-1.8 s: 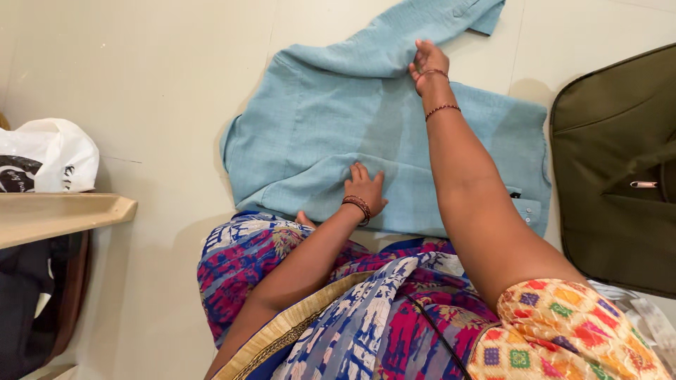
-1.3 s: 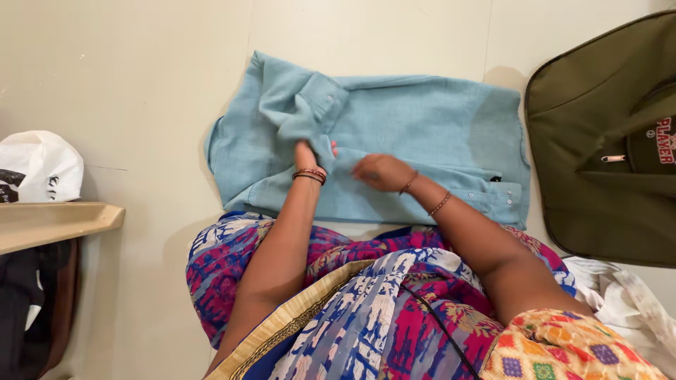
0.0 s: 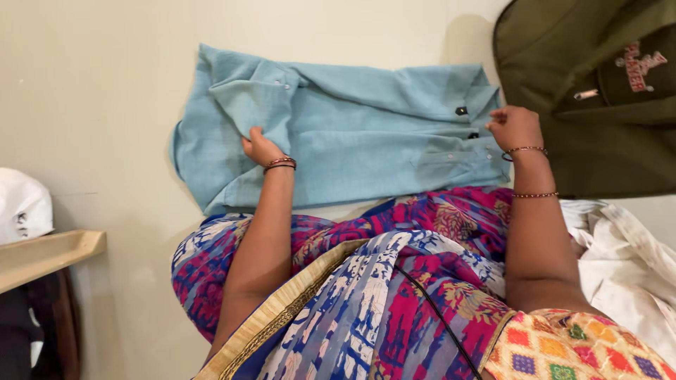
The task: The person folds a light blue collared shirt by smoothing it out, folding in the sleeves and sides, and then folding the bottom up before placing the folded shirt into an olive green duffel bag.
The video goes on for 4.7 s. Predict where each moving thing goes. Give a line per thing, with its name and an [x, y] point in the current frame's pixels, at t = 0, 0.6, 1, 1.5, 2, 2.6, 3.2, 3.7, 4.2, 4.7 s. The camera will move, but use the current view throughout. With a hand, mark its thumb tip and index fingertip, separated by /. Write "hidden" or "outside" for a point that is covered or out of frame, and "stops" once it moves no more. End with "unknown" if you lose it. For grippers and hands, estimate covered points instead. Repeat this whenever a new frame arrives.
left hand: [256, 127]/[254, 120] [250, 125]/[245, 112] [259, 167]/[250, 149] [292, 159]/[267, 149] [224, 117]/[213, 109] [205, 106]/[194, 106] [176, 103]/[176, 94] [181, 83]/[169, 74] [317, 125]/[299, 123] [296, 141]/[292, 130]
right hand: [489, 126]/[494, 117] [482, 88]/[487, 85] [468, 101]/[474, 96] [460, 106]/[465, 107] [476, 99]/[481, 107] [479, 107]/[498, 98] [492, 91]/[508, 97] [517, 68]/[518, 63] [478, 106]/[498, 85] [471, 98]/[477, 88]

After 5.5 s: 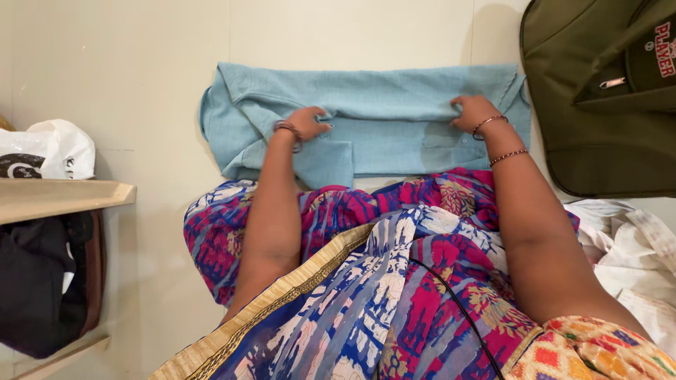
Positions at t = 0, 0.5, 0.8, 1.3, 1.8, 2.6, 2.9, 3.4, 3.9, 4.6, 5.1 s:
left hand: [326, 128]/[320, 114] [229, 72]/[218, 87] [222, 71]/[223, 82] [208, 62]/[217, 64] [241, 37]/[208, 13] [266, 42]/[229, 10] [379, 97]/[383, 66] [377, 100]/[380, 67] [374, 101]/[377, 71] [306, 69]/[287, 41] [238, 61]/[203, 48]
right hand: [453, 125]/[454, 103] [487, 99]/[495, 86] [486, 99]/[500, 76] [486, 101]/[503, 76] [498, 88]/[508, 70] [469, 97]/[465, 81] [470, 94]/[464, 81] [366, 91]/[368, 62] [467, 77]/[498, 49] [405, 90]/[420, 58] [405, 92]/[418, 61]

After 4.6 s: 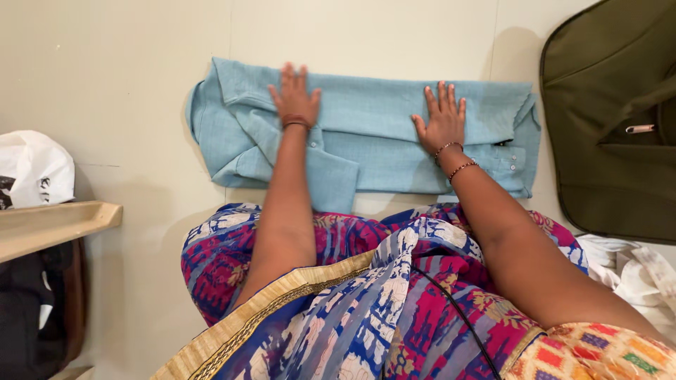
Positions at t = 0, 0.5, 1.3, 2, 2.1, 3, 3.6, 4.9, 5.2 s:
left hand: [317, 93]/[300, 66] [252, 83]/[219, 69] [353, 117]/[341, 88] [348, 115]/[341, 85] [348, 115]/[341, 86] [346, 114]/[341, 85] [344, 113]/[339, 84] [379, 120]/[369, 91] [369, 123]/[364, 97]
right hand: [414, 117]/[429, 89] [414, 120]/[427, 91] [413, 118]/[425, 88] [439, 102]/[461, 75] [461, 98]/[485, 73] [402, 108]/[417, 78] [402, 101]/[419, 75] [391, 113]/[399, 85] [419, 117]/[431, 92]

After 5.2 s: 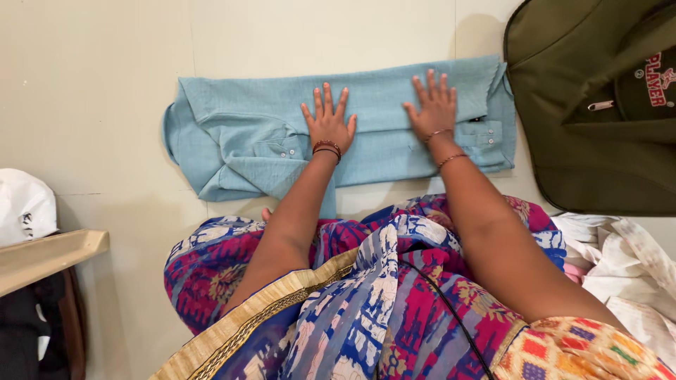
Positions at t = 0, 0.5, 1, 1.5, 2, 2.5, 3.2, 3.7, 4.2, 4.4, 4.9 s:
left hand: [353, 116]/[344, 89] [292, 159]/[282, 132] [262, 152]/[273, 137] [259, 164]/[269, 142] [253, 148]/[261, 141] [251, 148]/[259, 141] [237, 114]/[237, 100] [216, 106]/[204, 92] [210, 80]/[196, 76] [200, 75]/[189, 74] [205, 72]/[190, 71]
right hand: [404, 104]/[414, 76] [398, 111]/[409, 85] [334, 185]/[338, 181] [328, 173]/[327, 161] [324, 210]/[327, 196] [396, 193]/[400, 178] [476, 90]/[487, 97] [510, 105]/[519, 89] [503, 90]/[515, 70] [519, 79]/[522, 70] [517, 82]/[523, 69]

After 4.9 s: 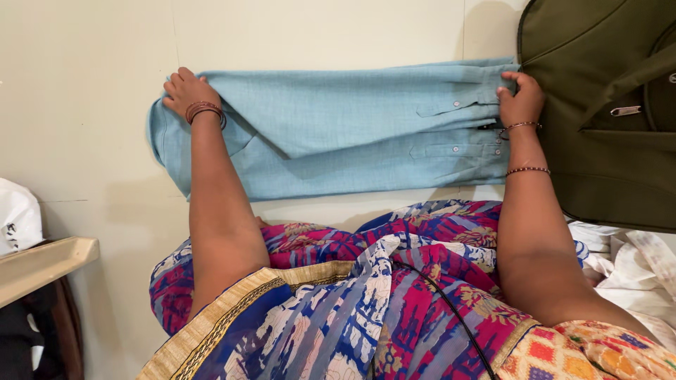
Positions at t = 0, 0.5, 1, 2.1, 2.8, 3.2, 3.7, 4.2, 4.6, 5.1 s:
light blue collared shirt: [337, 131] [316, 122] [316, 122] [316, 122] [316, 122] [316, 122] [316, 122] [316, 122] [316, 122] [310, 118]
left hand: [202, 78]/[188, 77] [304, 93]/[287, 78] [249, 90]/[212, 79] [359, 113]/[349, 86] [356, 112]/[348, 85] [309, 100]/[289, 72] [236, 94]/[219, 67] [197, 74]/[175, 55] [334, 146]/[332, 109] [282, 128]/[301, 108]
right hand: [501, 90]/[506, 78] [445, 107]/[444, 88] [447, 104]/[443, 87] [438, 105]/[435, 87] [402, 97]/[413, 68] [407, 97]/[417, 70] [408, 97]/[415, 70] [410, 98]/[414, 72] [413, 94]/[415, 74] [459, 107]/[453, 96]

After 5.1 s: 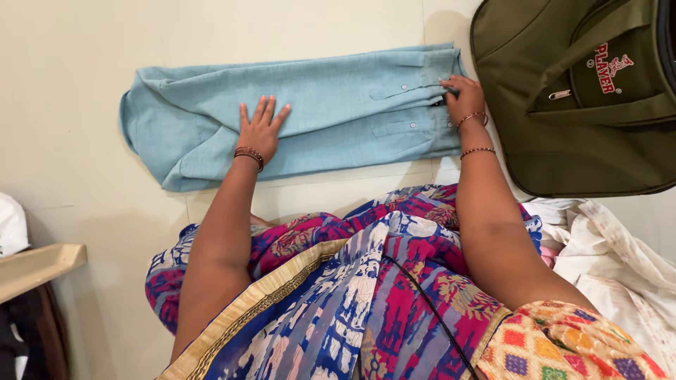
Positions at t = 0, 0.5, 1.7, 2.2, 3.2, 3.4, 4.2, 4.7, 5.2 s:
light blue collared shirt: [298, 117] [298, 120] [305, 119] [288, 128] [286, 136] [280, 138] [265, 136] stops
left hand: [268, 128]/[288, 106] [285, 140]/[287, 108] [308, 117]/[298, 95] [292, 131]/[283, 108] [383, 130]/[373, 101] [383, 117]/[384, 103] [316, 118]/[346, 108] stops
right hand: [450, 95]/[444, 83] [450, 103]/[442, 92] [384, 105]/[387, 81] [447, 106]/[460, 104] [413, 117]/[421, 108] [388, 123]/[404, 108] [406, 115]/[405, 124] [394, 132]/[390, 103] [393, 130]/[383, 119]

